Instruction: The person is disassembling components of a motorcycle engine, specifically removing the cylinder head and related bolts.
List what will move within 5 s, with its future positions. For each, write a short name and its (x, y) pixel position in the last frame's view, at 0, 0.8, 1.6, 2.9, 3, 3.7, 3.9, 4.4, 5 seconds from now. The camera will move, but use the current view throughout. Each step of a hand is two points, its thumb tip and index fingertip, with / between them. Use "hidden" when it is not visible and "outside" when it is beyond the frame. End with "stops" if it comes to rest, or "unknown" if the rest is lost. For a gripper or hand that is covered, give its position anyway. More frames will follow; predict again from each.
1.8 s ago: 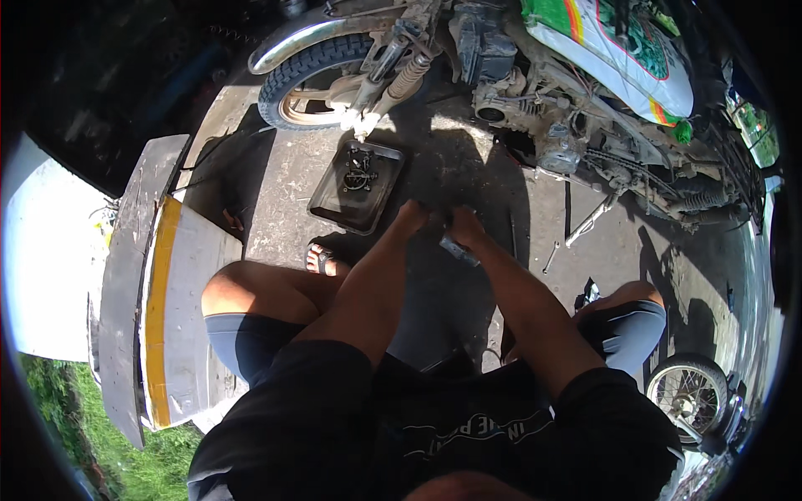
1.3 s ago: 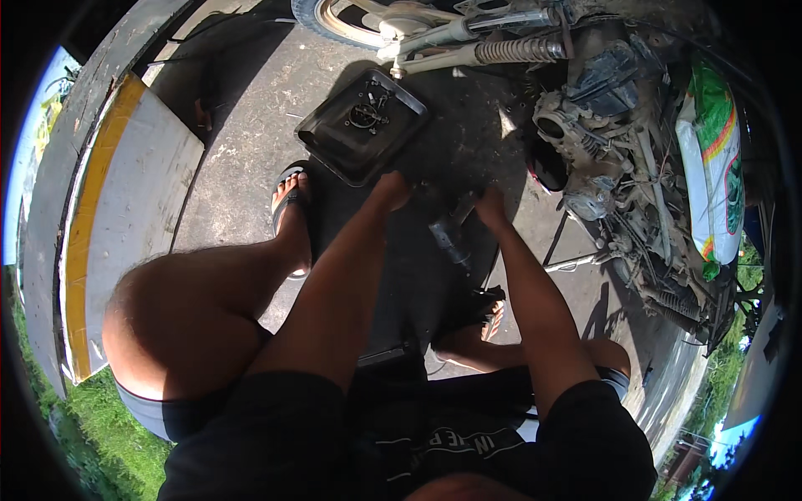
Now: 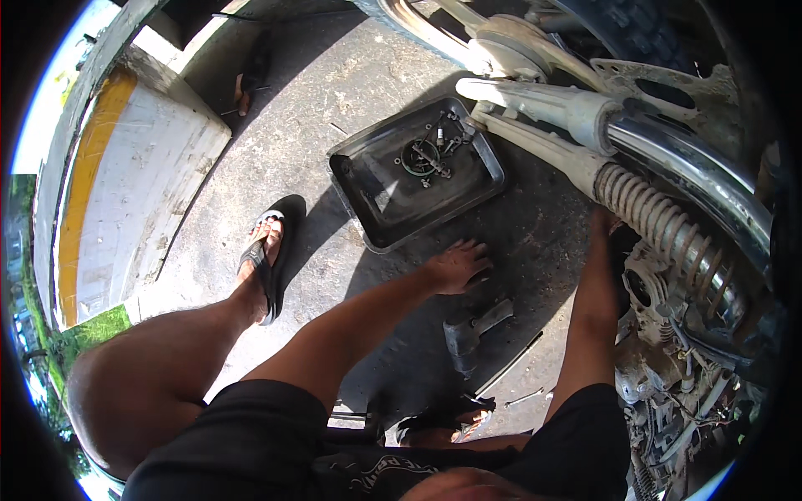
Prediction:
grey pneumatic impact wrench: (465, 339) (465, 339) (463, 350) (497, 351) (499, 350) (461, 356) (461, 355) (524, 355) (511, 347)
yellow coiled air hose: hidden hidden (575, 257) (579, 276) (581, 275) (546, 302) (545, 299) (575, 258) (589, 251)
small metal socket: hidden hidden hidden hidden hidden (457, 244) (455, 253) (504, 259) hidden
left hand: (483, 280)/(489, 263) (483, 283)/(486, 264) (494, 319)/(503, 290) (492, 353)/(520, 323) (490, 353)/(519, 324) (451, 266)/(470, 256) (461, 259)/(461, 245) (504, 253)/(502, 255) (571, 262)/(563, 257)
right hand: (608, 187)/(616, 195) (611, 191)/(615, 198) (508, 301)/(525, 282) (501, 348)/(514, 350) (499, 347)/(513, 348) (468, 356)/(441, 358) (478, 348)/(448, 348) (503, 338)/(498, 335) (495, 308)/(517, 314)

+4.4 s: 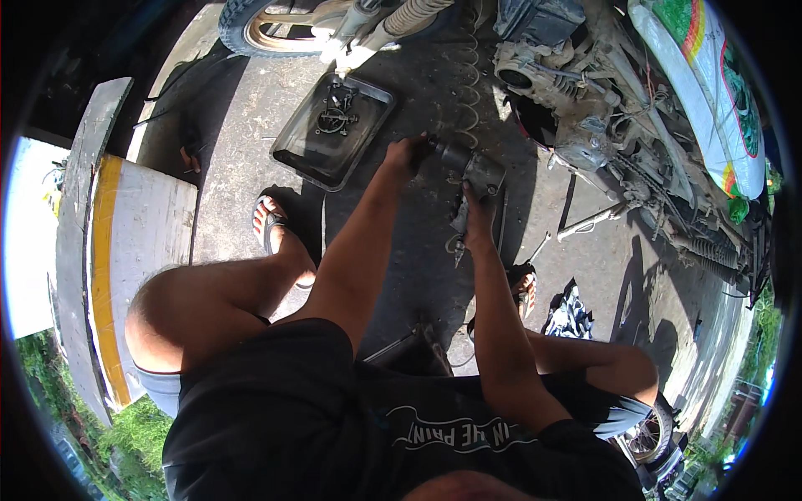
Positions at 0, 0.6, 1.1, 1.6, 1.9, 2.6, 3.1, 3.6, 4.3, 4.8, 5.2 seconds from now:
grey pneumatic impact wrench: (477, 173) (465, 176) (487, 145) (495, 133) (499, 135) (499, 132) (492, 130) (463, 155) (468, 153) (483, 143) (491, 129)
yellow coiled air hose: (467, 100) (474, 91) (505, 155) (511, 143) (512, 139) (514, 139) (508, 137) (491, 140) (484, 112) (497, 142) (510, 138)
small metal socket: (430, 142) hidden hidden hidden hidden hidden hidden (456, 98) (442, 103) (490, 87) (501, 81)
left hand: (426, 137)/(427, 140) (471, 108)/(466, 111) (496, 91)/(497, 99) (503, 83)/(502, 88) (505, 83)/(503, 84) (506, 84)/(505, 84) (504, 84)/(502, 83) (445, 87)/(450, 91) (375, 104)/(375, 107) (489, 80)/(491, 89) (496, 78)/(497, 86)
right hand: (465, 185)/(464, 191) (444, 172)/(468, 171) (466, 152)/(484, 137) (473, 141)/(490, 128) (470, 142)/(489, 126) (472, 139)/(488, 123) (466, 141)/(487, 125) (446, 169)/(456, 158) (440, 167)/(448, 151) (459, 154)/(476, 139) (471, 141)/(488, 127)

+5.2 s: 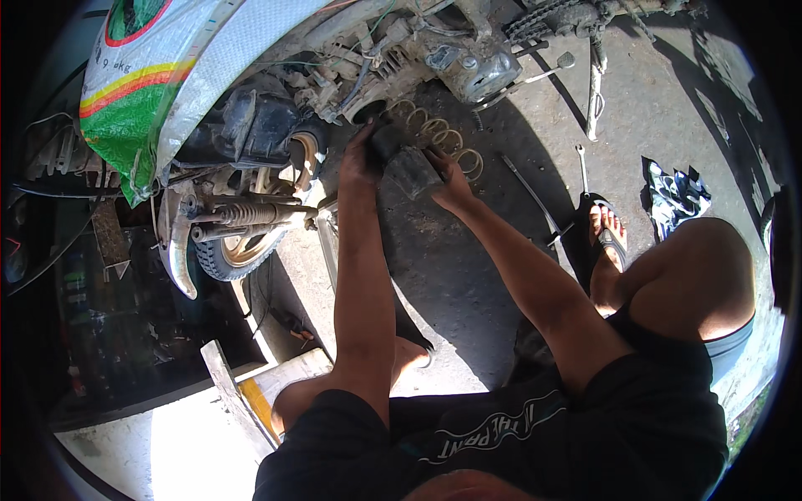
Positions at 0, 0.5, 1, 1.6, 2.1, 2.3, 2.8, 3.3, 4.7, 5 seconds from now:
grey pneumatic impact wrench: (406, 165) (404, 167) (412, 179) (411, 182) (401, 167) (402, 167) (410, 172) (428, 224) (449, 251) (449, 251)
yellow coiled air hose: (440, 135) (436, 136) (446, 135) (445, 141) (440, 129) (438, 126) (441, 129) (452, 145) (462, 151) (462, 151)
small metal socket: (376, 114) (373, 116) (370, 128) (371, 129) (371, 115) (369, 114) (371, 114) (391, 189) (413, 220) (413, 220)
left hand: (370, 119)/(383, 115) (366, 120)/(379, 116) (362, 129)/(373, 126) (363, 134)/(376, 126) (362, 118)/(378, 113) (361, 120)/(377, 112) (361, 114)/(375, 109) (343, 198)/(352, 193) (378, 106)/(339, 106) (381, 111)/(336, 104)
right hand: (417, 177)/(415, 152) (411, 179)/(409, 154) (423, 192)/(420, 165) (422, 192)/(420, 164) (417, 175)/(413, 149) (414, 176)/(411, 148) (421, 180)/(419, 153) (447, 215)/(437, 202) (554, 168)/(565, 169) (581, 171)/(586, 174)

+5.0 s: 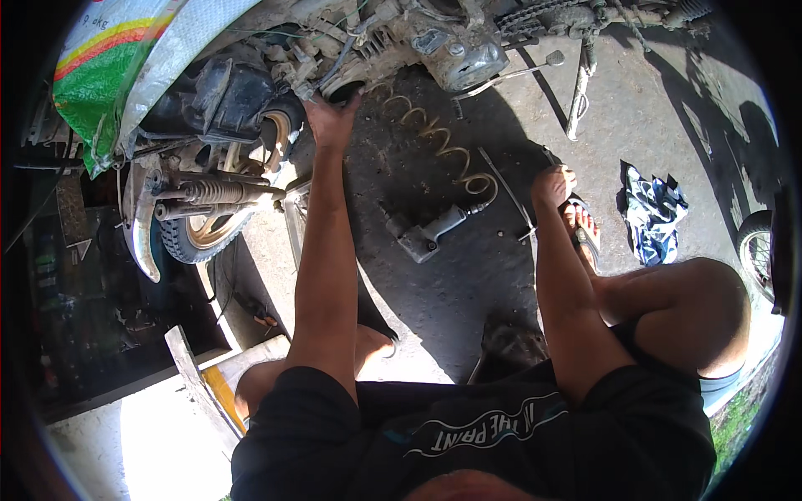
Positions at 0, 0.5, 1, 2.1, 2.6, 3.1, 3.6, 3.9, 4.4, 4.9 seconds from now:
small silver combination wrench: (551, 159) (554, 157) (440, 129) (372, 105) (358, 102) (377, 104) (376, 120) (374, 120) (358, 109) (363, 100)
left hand: (359, 93)/(314, 83) (346, 145)/(331, 137) (342, 130)/(341, 122) (369, 107)/(372, 102) (355, 94)/(304, 87) (355, 91)/(304, 85) (345, 93)/(319, 94) (346, 93)/(315, 94) (345, 94)/(318, 95) (351, 92)/(321, 93)
right hand: (558, 169)/(563, 172) (562, 168)/(568, 170) (444, 142)/(448, 137) (373, 106)/(369, 110) (355, 122)/(359, 124) (375, 119)/(378, 114) (376, 134)/(378, 129) (376, 135)/(377, 130) (362, 125)/(358, 103) (368, 114)/(365, 87)

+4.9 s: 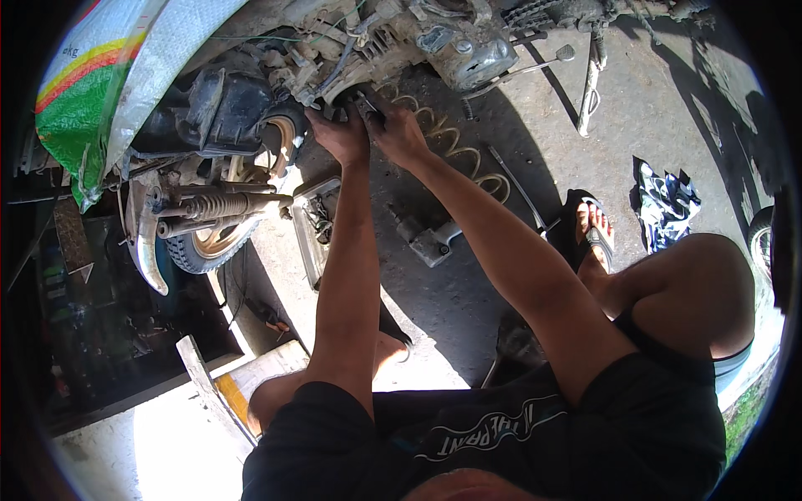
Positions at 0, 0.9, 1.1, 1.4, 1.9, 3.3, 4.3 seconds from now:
small silver combination wrench: (367, 103) (372, 96) (369, 98) (376, 111) (433, 171) hidden hidden
dark round cam sprocket: (341, 110) (340, 115) (342, 122) (343, 144) (314, 217) (344, 238) (344, 238)
left hand: (355, 95)/(324, 97) (344, 93)/(351, 98) (346, 98)/(350, 110) (357, 122)/(350, 133) (320, 203)/(312, 209) (347, 114)/(340, 112) (352, 84)/(343, 89)
right hand: (374, 116)/(369, 89) (371, 109)/(365, 98) (369, 110)/(363, 104) (377, 120)/(373, 120) (431, 174)/(438, 178) (363, 152)/(365, 139) (376, 121)/(378, 100)

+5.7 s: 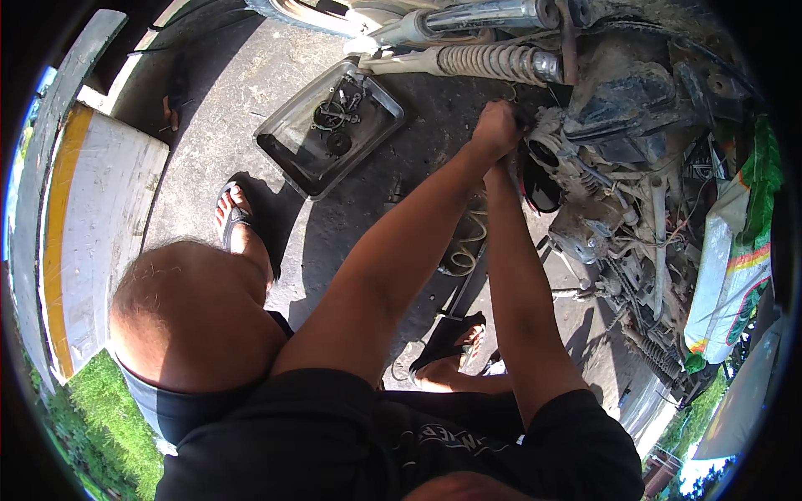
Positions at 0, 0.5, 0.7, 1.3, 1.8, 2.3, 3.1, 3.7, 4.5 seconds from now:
left hand: (522, 126)/(521, 119) (528, 122)/(521, 114) (525, 121)/(515, 113) (524, 123)/(519, 115) (533, 119)/(525, 112) (544, 128)/(542, 119) (544, 125)/(534, 116) (538, 120)/(534, 111) (547, 126)/(538, 116)
right hand: (481, 131)/(490, 130) (497, 146)/(494, 152) (500, 150)/(496, 156) (492, 134)/(492, 136) (489, 147)/(494, 146) (488, 126)/(497, 124) (521, 150)/(519, 167) (486, 118)/(493, 120) (538, 153)/(534, 156)

